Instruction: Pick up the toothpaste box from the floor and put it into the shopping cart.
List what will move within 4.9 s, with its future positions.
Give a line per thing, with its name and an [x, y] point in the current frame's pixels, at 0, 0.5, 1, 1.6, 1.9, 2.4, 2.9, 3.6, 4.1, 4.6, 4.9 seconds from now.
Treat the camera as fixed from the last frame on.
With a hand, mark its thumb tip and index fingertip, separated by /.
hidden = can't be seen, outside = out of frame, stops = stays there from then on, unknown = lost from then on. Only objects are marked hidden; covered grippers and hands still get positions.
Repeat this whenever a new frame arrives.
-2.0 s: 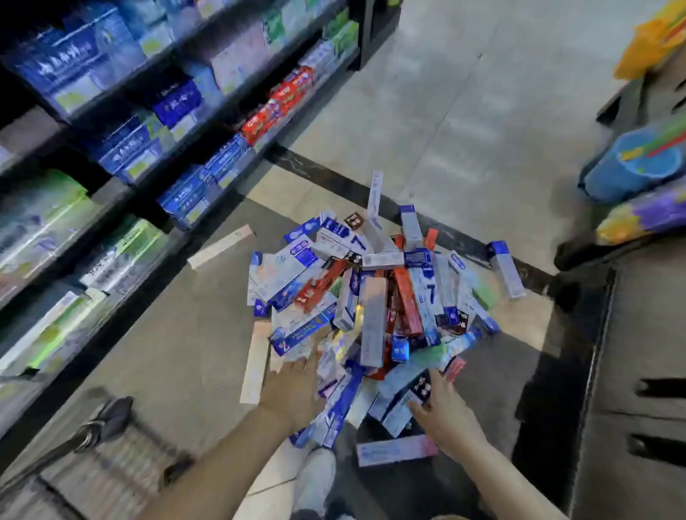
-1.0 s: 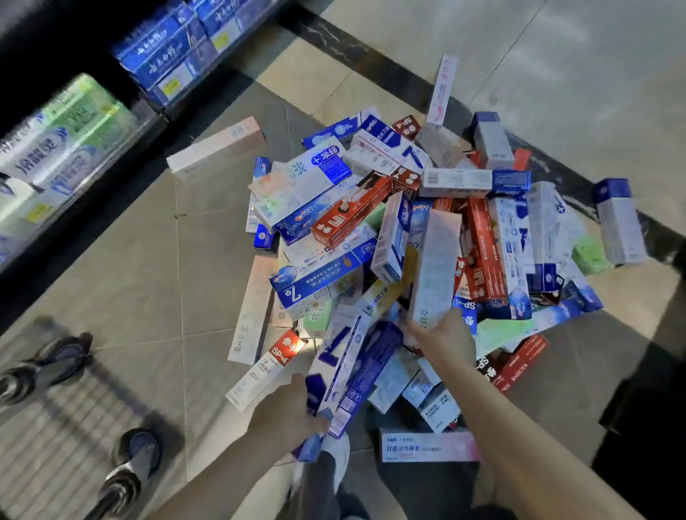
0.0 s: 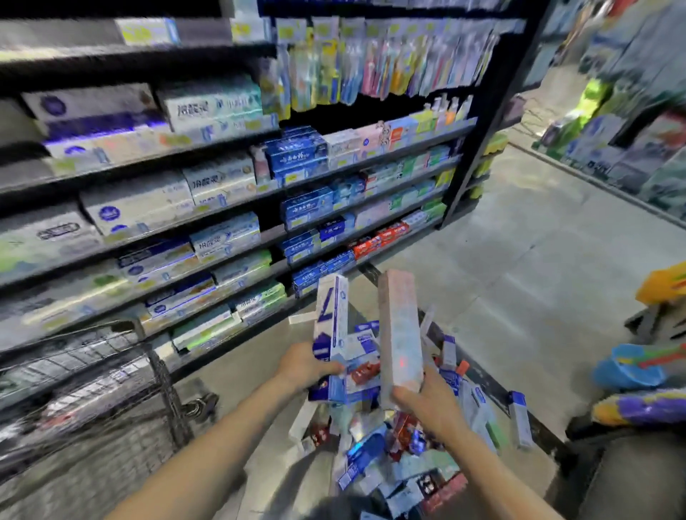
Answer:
white and blue toothpaste box with large 7: [329, 330] [12, 390] outside outside outside outside outside stops
pale pink iridescent toothpaste box: [400, 336] [148, 344] outside outside outside outside outside stops
left hand: [344, 370]/[331, 362] [58, 413]/[35, 420] outside outside outside outside outside [213, 337]/[223, 299] [367, 371]/[370, 345] [387, 387]/[385, 372] [393, 396]/[382, 387]
right hand: [387, 393]/[403, 369] [114, 422]/[146, 394] outside outside outside outside outside [315, 371]/[341, 335] [445, 412]/[464, 399] [406, 433]/[422, 429] [397, 437]/[408, 437]

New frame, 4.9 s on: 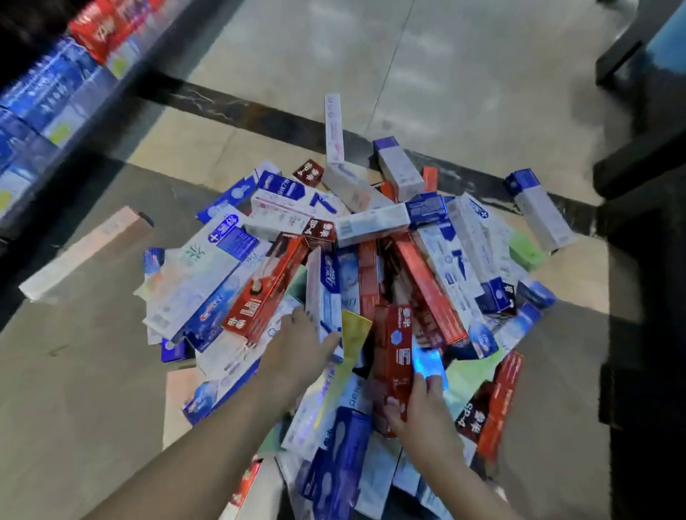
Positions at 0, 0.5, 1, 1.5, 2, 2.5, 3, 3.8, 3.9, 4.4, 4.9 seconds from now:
blue and white Crest toothpaste box: [324, 297] [325, 306] [296, 300] hidden hidden hidden hidden hidden hidden hidden hidden
red toothpaste box: [393, 362] [394, 355] [487, 350] hidden hidden hidden hidden hidden hidden hidden hidden
left hand: [339, 329]/[306, 316] [336, 331]/[318, 335] [316, 395]/[265, 378] unknown
right hand: [389, 399]/[409, 378] [384, 409]/[416, 377] [484, 443]/[496, 381] unknown

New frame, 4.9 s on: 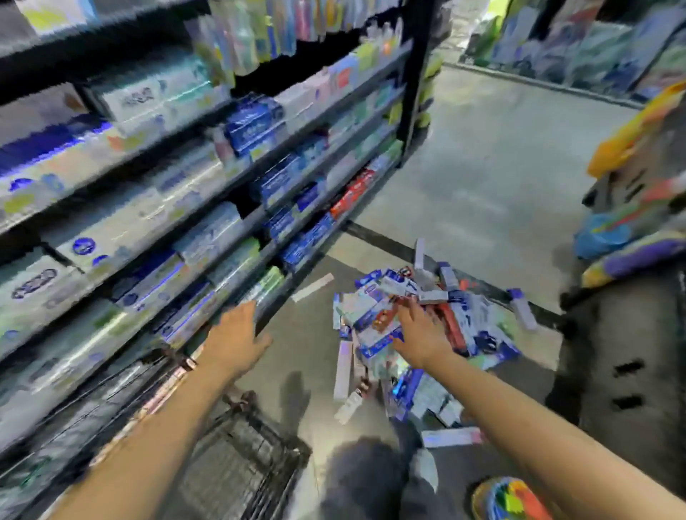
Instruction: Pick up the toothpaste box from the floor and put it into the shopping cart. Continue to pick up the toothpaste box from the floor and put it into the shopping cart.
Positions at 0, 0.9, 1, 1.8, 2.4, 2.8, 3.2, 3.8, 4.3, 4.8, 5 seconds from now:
yellow and white toothpaste box: [407, 351] [407, 351] [407, 351] [407, 346] [406, 298] [345, 298] [142, 436] outside outside [117, 508] [127, 509]
dark blue toothpaste box: [409, 389] [409, 389] [409, 389] [422, 387] [464, 312] [415, 287] [255, 350] outside [149, 488] [154, 480] [159, 482]
left hand: [272, 333]/[253, 304] [404, 362]/[395, 349] [402, 370]/[394, 359] [409, 366]/[397, 353] [420, 330]/[402, 327] [376, 331]/[352, 336] [203, 449]/[161, 461] outside outside [143, 517]/outside outside
right hand: [394, 339]/[400, 306] [441, 405]/[449, 400] [429, 410]/[438, 406] [415, 403]/[419, 399] [464, 338]/[468, 331] [424, 325]/[425, 318] [274, 394]/[278, 382] outside outside/[159, 511] [155, 515]/[170, 495] [157, 518]/[173, 491]

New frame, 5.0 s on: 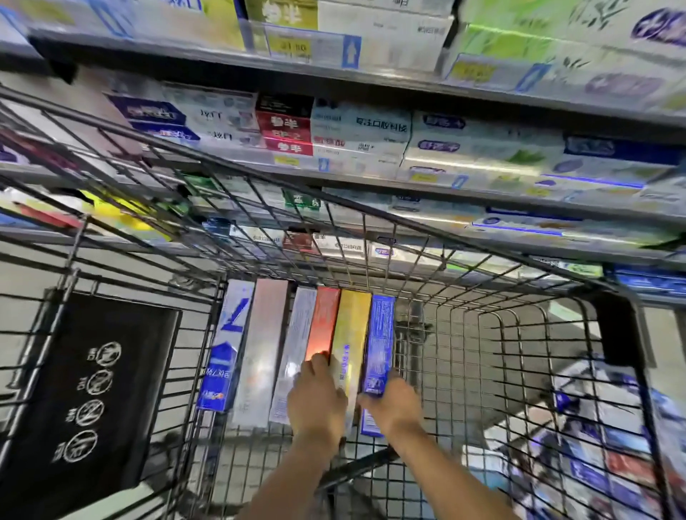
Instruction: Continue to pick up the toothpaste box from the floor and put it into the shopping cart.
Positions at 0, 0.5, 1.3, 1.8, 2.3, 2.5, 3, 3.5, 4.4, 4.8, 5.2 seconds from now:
dark blue toothpaste box: [377, 359] [374, 345] stops
left hand: [342, 384]/[324, 359] [329, 390]/[317, 331] unknown
right hand: [356, 395]/[378, 384] [429, 395]/[441, 352] unknown

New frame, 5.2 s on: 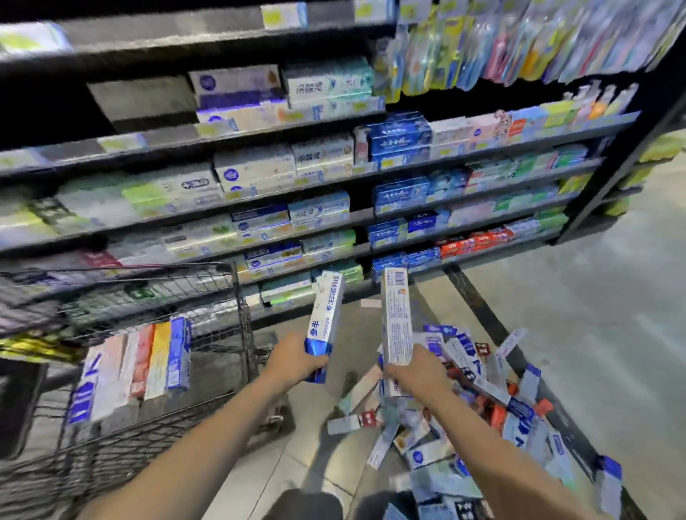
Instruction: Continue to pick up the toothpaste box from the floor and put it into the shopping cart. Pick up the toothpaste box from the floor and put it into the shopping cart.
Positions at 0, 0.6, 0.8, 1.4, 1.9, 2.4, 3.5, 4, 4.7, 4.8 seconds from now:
white toothpaste box with shiny blue end: [323, 325] [92, 310] [105, 313] [156, 318] [166, 322] [121, 298] stops
white toothpaste box with fine print and barcode: [397, 327] [157, 303] [150, 314] [180, 323] [185, 326] [146, 305] stops
left hand: [325, 361]/[320, 353] [142, 346]/[142, 345] [147, 352]/[138, 354] [186, 356]/[180, 354] [196, 357]/[180, 348] [181, 313]/[179, 289] [394, 385]/[395, 369] [388, 384]/[392, 373] [399, 401]/[397, 384] [399, 404]/[397, 389]
right hand: [385, 366]/[395, 358] [175, 343]/[183, 342] [165, 357]/[184, 359] [195, 359]/[211, 355] [196, 366]/[209, 360] [196, 319]/[213, 303] [440, 457]/[460, 453] [402, 414]/[414, 418] [402, 405]/[404, 411] [403, 410]/[408, 417]

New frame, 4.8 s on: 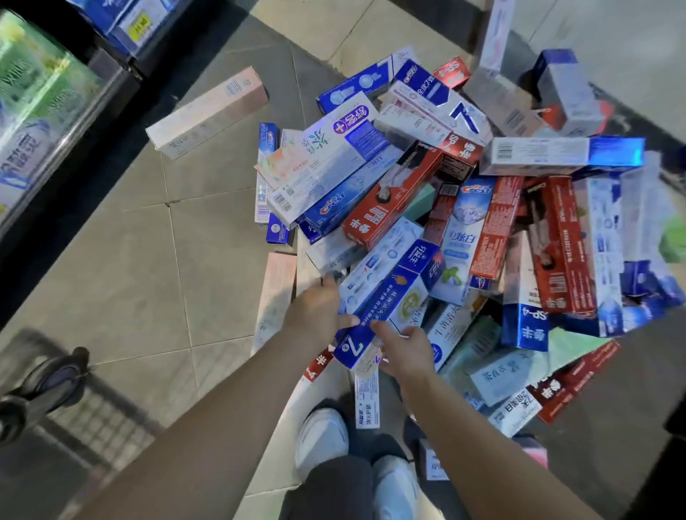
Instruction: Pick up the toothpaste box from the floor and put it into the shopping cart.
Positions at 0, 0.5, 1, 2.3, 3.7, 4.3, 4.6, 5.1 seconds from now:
light blue and white toothpaste box: [375, 265] [402, 320] hidden hidden hidden hidden hidden hidden
blue toothpaste box with 7 and orange emblem: [389, 303] [623, 395] hidden hidden hidden hidden hidden hidden
left hand: [356, 318]/[334, 284] [401, 411]/[339, 408] unknown
right hand: [372, 325]/[390, 333] [564, 433]/[614, 415] unknown

